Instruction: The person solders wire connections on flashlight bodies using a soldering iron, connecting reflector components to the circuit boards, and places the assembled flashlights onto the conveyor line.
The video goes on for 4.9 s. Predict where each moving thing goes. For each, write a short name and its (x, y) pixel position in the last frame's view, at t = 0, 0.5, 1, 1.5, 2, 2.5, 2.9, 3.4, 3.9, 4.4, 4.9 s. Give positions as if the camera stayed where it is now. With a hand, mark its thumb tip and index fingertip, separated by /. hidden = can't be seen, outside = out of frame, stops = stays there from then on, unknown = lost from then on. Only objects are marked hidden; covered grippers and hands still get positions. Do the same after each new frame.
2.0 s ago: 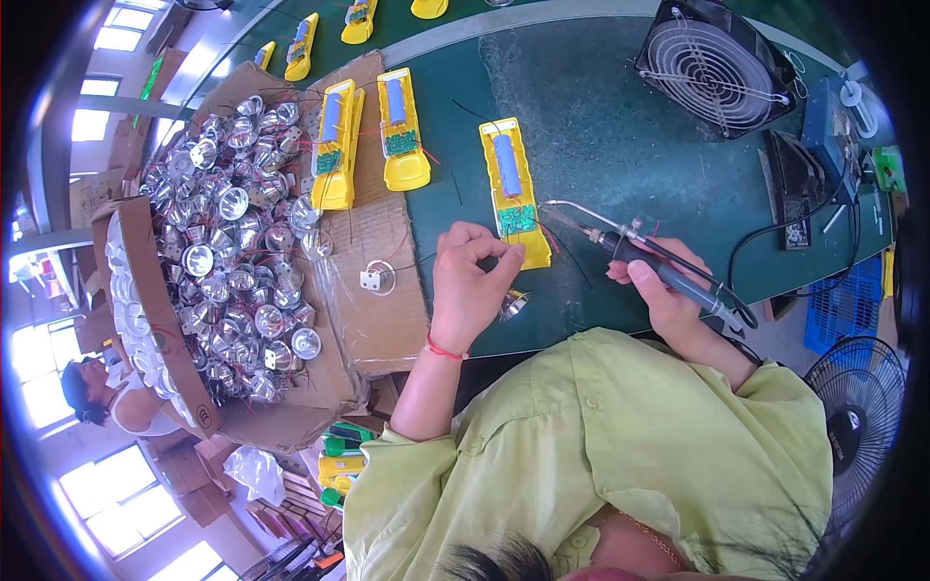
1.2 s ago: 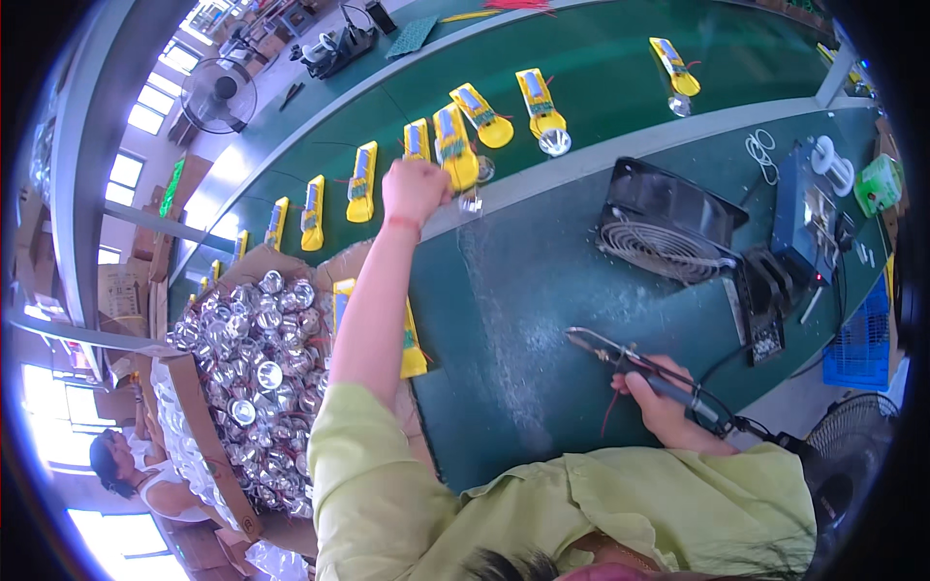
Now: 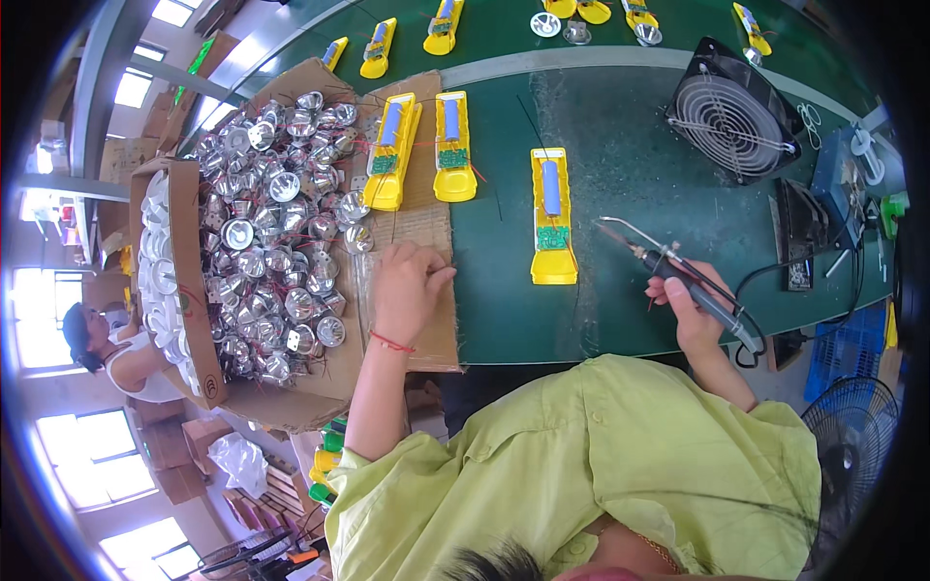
soldering iron: (683, 282) (652, 302) (653, 301) (663, 297) (659, 292) (644, 284) (662, 277) (700, 238) (692, 251) (689, 228) (685, 277)
yellow flashlight body: (551, 215) (551, 215) (551, 215) (551, 215) (551, 215) (551, 215) (551, 215) (555, 212) outside stops
yellow flashlight body: (443, 25) (443, 25) (443, 25) (443, 25) (443, 25) (443, 25) (443, 25) (443, 25) (484, 13) (543, 195) (548, 214)
silver reflector with wires: (484, 292) (529, 306) (539, 304) (532, 299) (532, 299) (541, 310) (546, 306) (543, 308) (575, 30) stops
left hand: (449, 269)/(438, 260) (539, 260)/(530, 261) (547, 255)/(536, 258) (540, 253)/(536, 255) (533, 263)/(531, 258) (539, 259)/(533, 260) (540, 255)/(535, 258) (534, 254)/(529, 260) (471, 29)/(460, 36) (526, 240)/(519, 248) (335, 235)/(338, 236)
right hand: (671, 281)/(671, 261) (626, 298)/(628, 280) (627, 297)/(631, 279) (642, 293)/(642, 274) (636, 288)/(635, 269) (624, 282)/(623, 266) (644, 271)/(642, 252) (688, 239)/(688, 224) (672, 245)/(671, 236) (684, 231)/(683, 216) (667, 274)/(667, 256)

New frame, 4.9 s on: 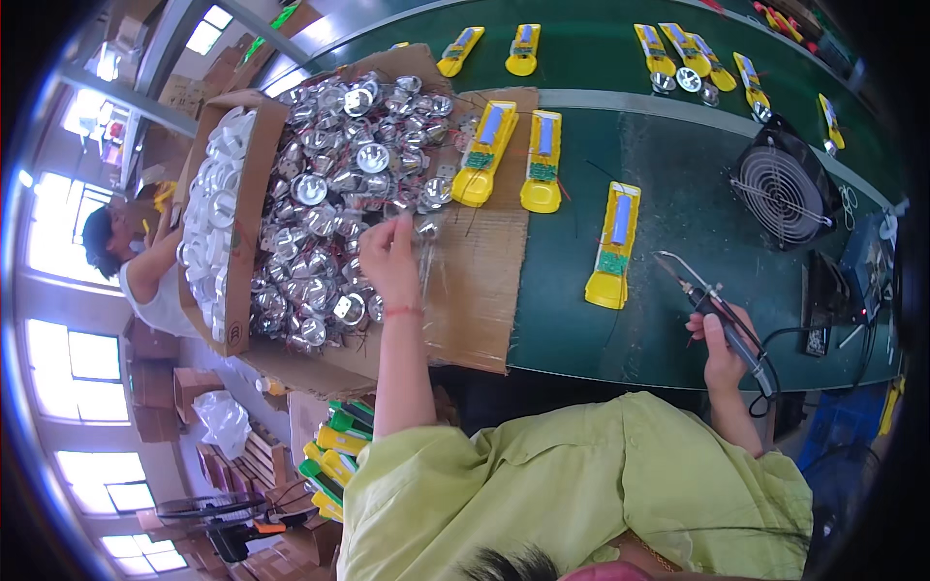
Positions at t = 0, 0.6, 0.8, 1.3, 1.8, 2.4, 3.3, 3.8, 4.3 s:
soldering iron: (722, 320) (687, 330) (688, 332) (679, 330) (714, 321) (686, 337) (722, 313) (720, 315) (728, 295)
yellow flashlight body: (542, 161) (542, 161) (542, 161) (542, 161) (542, 161) (542, 161) (542, 161) (542, 161) (612, 252)
silver reflector with wires: hidden (567, 324) (568, 325) (573, 325) (571, 322) (578, 218) (568, 55) stops
left hand: (405, 218)/(406, 219) (590, 278)/(581, 276) (591, 277)/(582, 277) (592, 272)/(584, 276) (590, 268)/(581, 271) (596, 283)/(589, 280) (585, 269)/(579, 268) (582, 96)/(550, 74) (620, 254)/(600, 211)
right hand: (708, 314)/(709, 299) (662, 321)/(668, 305) (663, 324)/(668, 307) (655, 320)/(660, 309) (702, 316)/(705, 299) (662, 326)/(665, 311) (709, 304)/(710, 291) (706, 305)/(706, 293) (721, 291)/(721, 278)

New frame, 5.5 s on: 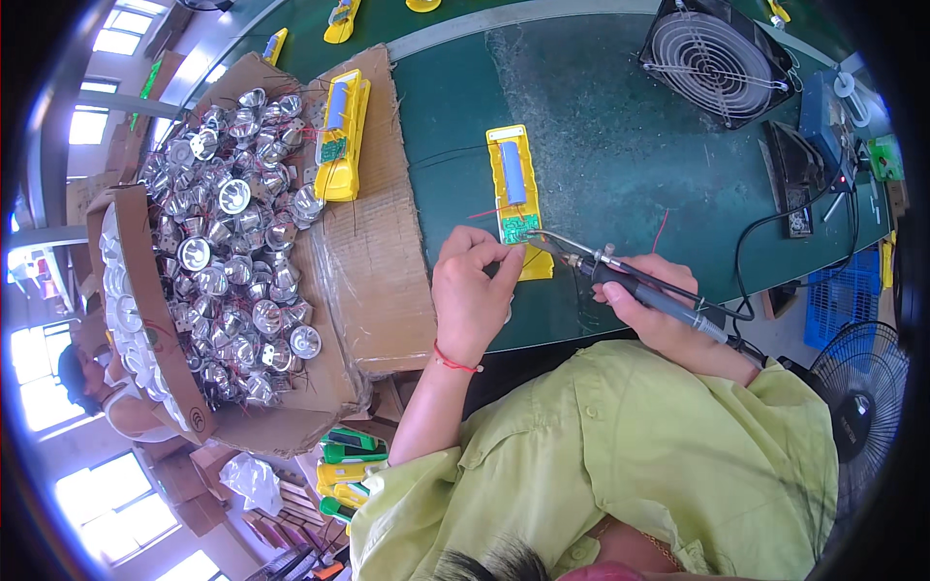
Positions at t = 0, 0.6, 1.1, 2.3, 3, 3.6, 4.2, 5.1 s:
soldering iron: (636, 289) (720, 196) (657, 278) (651, 281) (639, 279) (648, 265) (678, 222) (667, 234)
yellow flashlight body: (517, 200) (517, 200) (517, 200) (517, 200) (517, 200) (517, 200) (463, 75) outside
yellow flashlight body: (423, 4) (423, 4) (423, 4) (423, 4) (423, 4) (423, 4) (423, 4) outside
silver reflector with wires: (506, 312) (502, 310) (501, 305) (506, 308) (506, 297) (502, 299) (495, 143) outside
left hand: (516, 253)/(508, 250) (515, 251)/(507, 252) (499, 256)/(486, 251) (515, 254)/(505, 256) (507, 262)/(498, 267) (507, 261)/(499, 267) (446, 129)/(453, 138) outside/(445, 5)
right hand: (606, 289)/(612, 266) (703, 202)/(709, 174) (628, 280)/(627, 252) (625, 282)/(621, 257) (612, 276)/(611, 255) (626, 266)/(621, 245) (654, 216)/(650, 200) (636, 233)/(635, 216)

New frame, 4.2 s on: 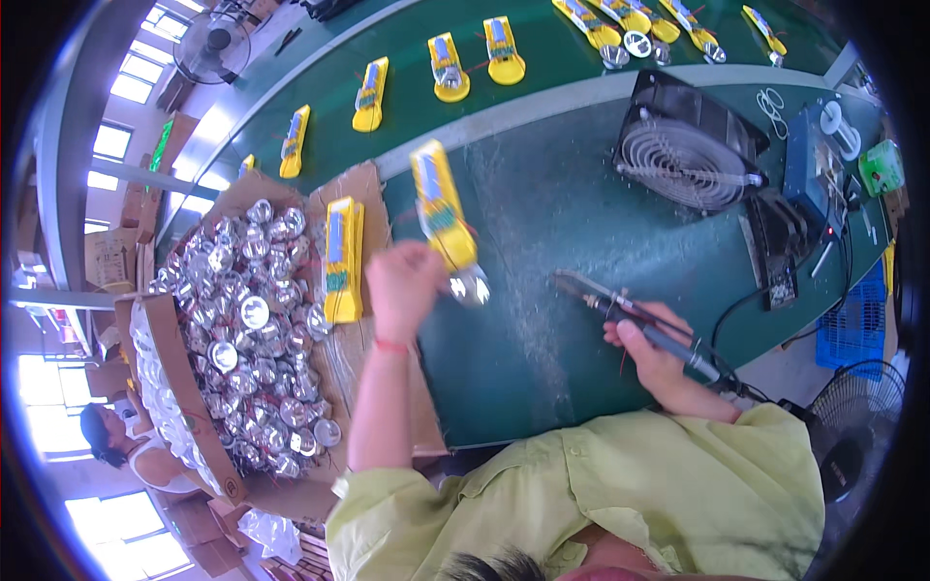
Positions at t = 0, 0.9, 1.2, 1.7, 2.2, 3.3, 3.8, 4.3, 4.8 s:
soldering iron: (647, 327) (636, 338) (643, 312) (643, 318) (624, 369) (607, 394) (607, 396) (656, 363) (644, 353)
yellow flashlight body: (442, 206) (410, 80) stops
yellow flashlight body: (503, 49) (439, 76) (494, 245) (497, 330) stops
silver reflector with wires: (469, 288) (413, 125) stops
silver reflector with wires: hidden hidden hidden (311, 432) (390, 393) hidden hidden hidden hidden
left hand: (432, 255)/(440, 261) (433, 99)/(426, 107) (477, 288)/(474, 288) (321, 411)/(310, 419) (389, 378)/(391, 372) (494, 371)/(489, 371) (496, 371)/(490, 372) (496, 363)/(491, 367) (498, 357)/(487, 356)
right hand: (622, 326)/(621, 307) (606, 342)/(607, 324) (630, 315)/(630, 299) (630, 324)/(631, 302) (610, 371)/(611, 348) (576, 396)/(579, 376) (582, 399)/(583, 378) (632, 356)/(637, 332) (619, 355)/(621, 332)

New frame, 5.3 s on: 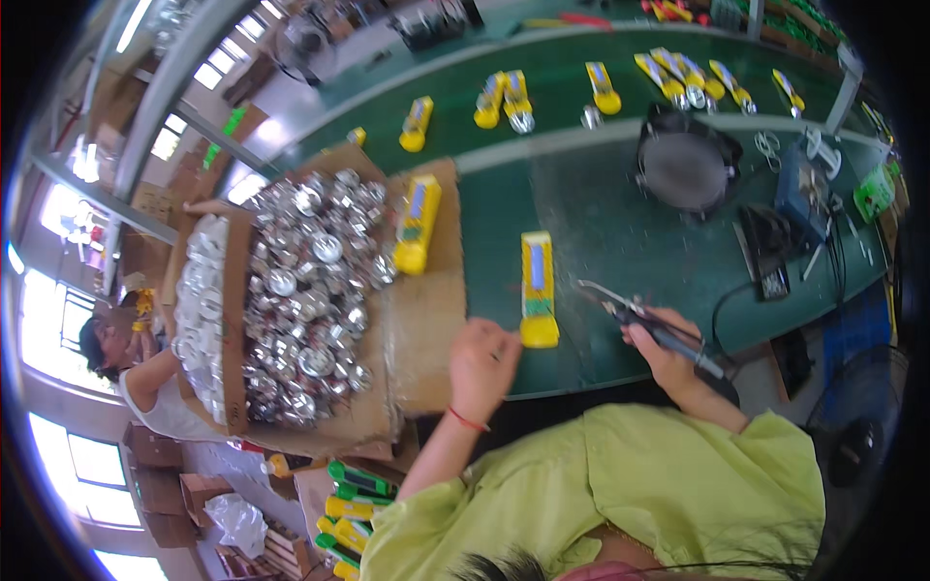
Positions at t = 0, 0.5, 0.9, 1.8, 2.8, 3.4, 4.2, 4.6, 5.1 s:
soldering iron: (654, 328) (624, 334) (623, 338) (670, 303) (668, 300) (666, 295) (655, 318) (652, 322) (628, 340)
yellow flashlight body: (538, 289) (538, 289) (538, 289) (560, 241) (601, 85) stops
yellow flashlight body: (490, 99) (490, 99) (490, 99) (490, 99) (511, 143) (536, 283) stops
silver reflector with wires: hidden (511, 333) (509, 337) (539, 301) (585, 106) stops
left hand: (516, 337)/(508, 341) (528, 327)/(522, 332) (527, 332)/(523, 336) (530, 276)/(525, 279) (492, 157)/(489, 163) (396, 340)/(348, 326) (484, 260)/(470, 255) (498, 264)/(492, 250) (507, 327)/(505, 330)
right hand: (631, 329)/(634, 313) (600, 334)/(601, 320) (598, 339)/(598, 324) (645, 293)/(648, 279) (641, 299)/(644, 292) (656, 296)/(657, 286) (637, 317)/(640, 303) (634, 323)/(636, 305) (605, 343)/(607, 323)

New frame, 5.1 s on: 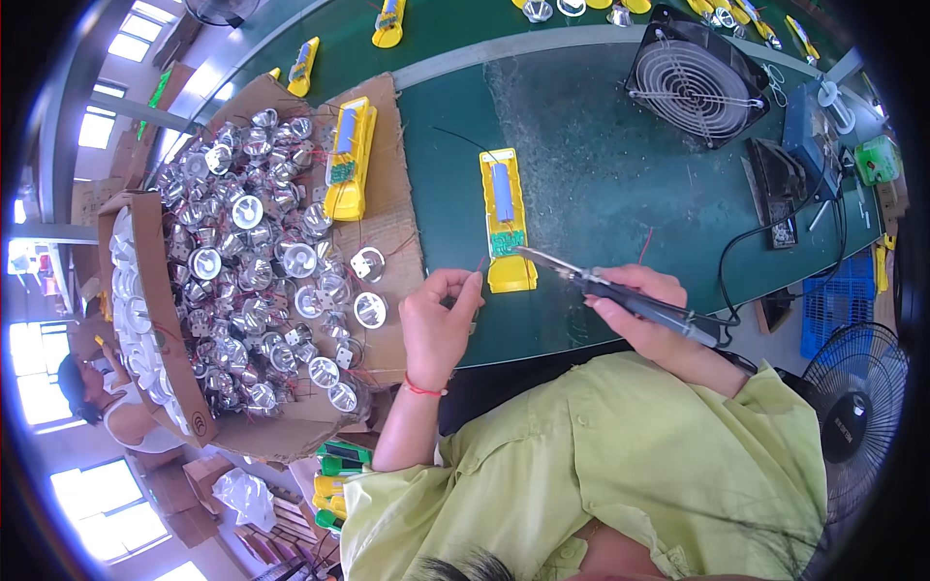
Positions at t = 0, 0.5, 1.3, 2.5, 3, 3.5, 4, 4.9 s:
soldering iron: (628, 298) (612, 287) (643, 283) (643, 283) (654, 269) (674, 252) (670, 253) (641, 295)
yellow flashlight body: (506, 219) (506, 219) (506, 219) (506, 219) (503, 220) (506, 48) (512, 8) (512, 8)
yellow flashlight body: (389, 20) (389, 20) (389, 20) (389, 20) (389, 20) (389, 20) (463, 66) (516, 212)
silver reflector with wires: hidden hidden (475, 297) hidden hidden (504, 90) (501, 26) (501, 26)
silver reflector with wires: (368, 263) (368, 263) (368, 263) (368, 263) (368, 263) hidden hidden (501, 314)
left hand: (473, 279)/(471, 282) (483, 267)/(478, 271) (491, 270)/(484, 271) (499, 270)/(492, 273) (496, 271)/(489, 273) (484, 62)/(472, 66) (470, 117)/(447, 103) (488, 272)/(484, 271)
right hand: (600, 302)/(601, 276) (582, 289)/(583, 272) (616, 282)/(617, 263) (620, 282)/(617, 260) (640, 265)/(636, 249) (648, 245)/(647, 230) (646, 248)/(644, 232) (611, 293)/(614, 270)

